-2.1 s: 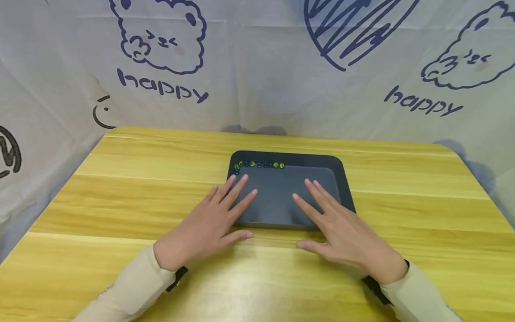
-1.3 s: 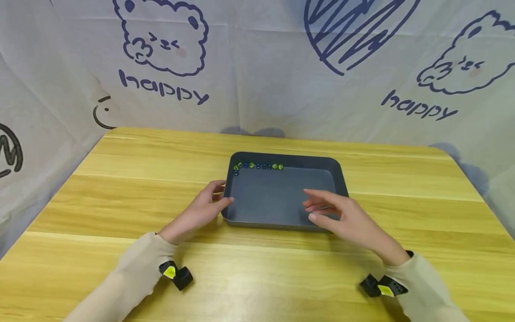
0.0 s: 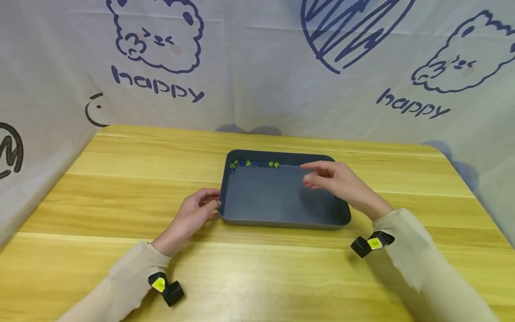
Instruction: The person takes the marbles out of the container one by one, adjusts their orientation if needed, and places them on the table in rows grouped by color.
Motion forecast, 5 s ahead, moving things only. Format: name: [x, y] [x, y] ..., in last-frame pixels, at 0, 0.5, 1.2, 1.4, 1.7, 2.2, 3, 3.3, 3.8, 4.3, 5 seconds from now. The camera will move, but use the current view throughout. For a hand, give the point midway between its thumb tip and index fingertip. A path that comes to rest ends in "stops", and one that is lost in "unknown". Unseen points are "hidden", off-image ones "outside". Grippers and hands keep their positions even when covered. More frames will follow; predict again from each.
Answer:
yellow-green glass marble: [277, 165] [277, 165] [277, 165] [277, 165] [277, 165] [276, 166] [276, 166] [274, 164] [274, 160] [268, 162] [266, 178]
right hand: [299, 172] [293, 163] [276, 157] [275, 159] [275, 163] [273, 166] [274, 167] [271, 163] [272, 160] [267, 162] [265, 178]

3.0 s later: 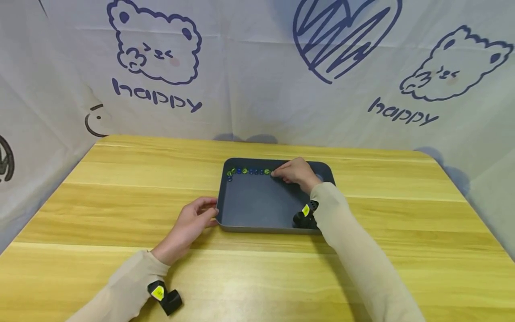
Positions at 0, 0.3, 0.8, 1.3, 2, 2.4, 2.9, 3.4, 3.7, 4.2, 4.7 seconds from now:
yellow-green glass marble: [273, 173] [271, 170] [270, 166] [264, 168] [263, 183] [258, 201] [250, 220] [233, 245] [224, 259] [228, 264] [233, 262]
right hand: [270, 173] [268, 169] [269, 166] [263, 168] [262, 184] [258, 203] [248, 220] [233, 242] [225, 255] [228, 259] [233, 259]

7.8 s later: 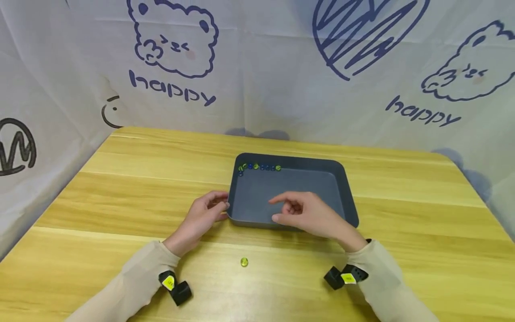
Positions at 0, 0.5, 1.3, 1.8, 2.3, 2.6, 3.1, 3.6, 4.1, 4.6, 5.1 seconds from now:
right hand: [269, 208] [288, 176] [284, 157] [279, 164] [276, 168] [273, 170] [274, 171] [274, 170] [277, 162] [278, 164] [280, 170]

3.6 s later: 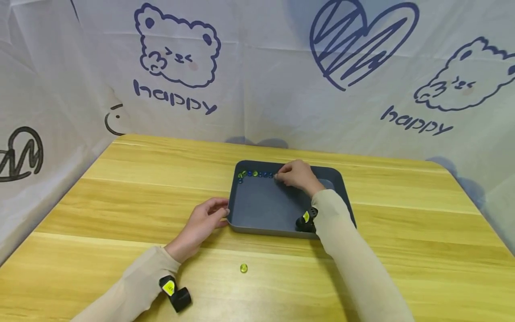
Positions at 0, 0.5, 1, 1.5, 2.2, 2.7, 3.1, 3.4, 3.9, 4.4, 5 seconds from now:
yellow-green glass marble: [277, 176] [280, 168] [280, 169] [282, 174] [283, 194] [284, 210] [281, 221] [277, 232] [273, 251] [271, 259] [271, 267]
right hand: [274, 176] [276, 168] [277, 170] [279, 176] [280, 194] [282, 209] [279, 221] [274, 230] [270, 247] [269, 256] [269, 263]

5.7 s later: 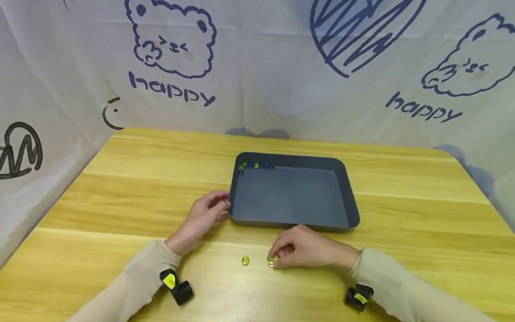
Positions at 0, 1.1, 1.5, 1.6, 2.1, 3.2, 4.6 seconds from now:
right hand: [269, 258] [268, 258] [268, 257] [268, 256] [268, 257] [267, 256] [270, 222]

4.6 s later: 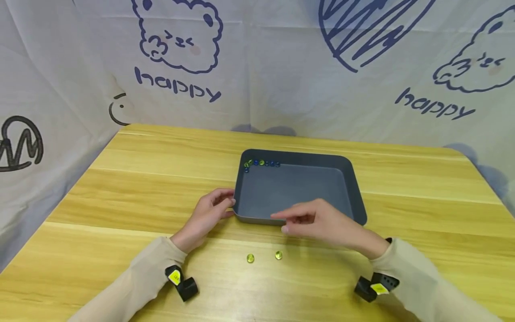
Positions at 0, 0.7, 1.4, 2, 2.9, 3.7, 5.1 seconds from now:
yellow-green glass marble: [262, 163] [262, 163] [262, 163] [262, 163] [261, 164] [260, 165] [276, 151]
right hand: [275, 220] [277, 156] [268, 142] [262, 156] [259, 164] [258, 165] [273, 151]

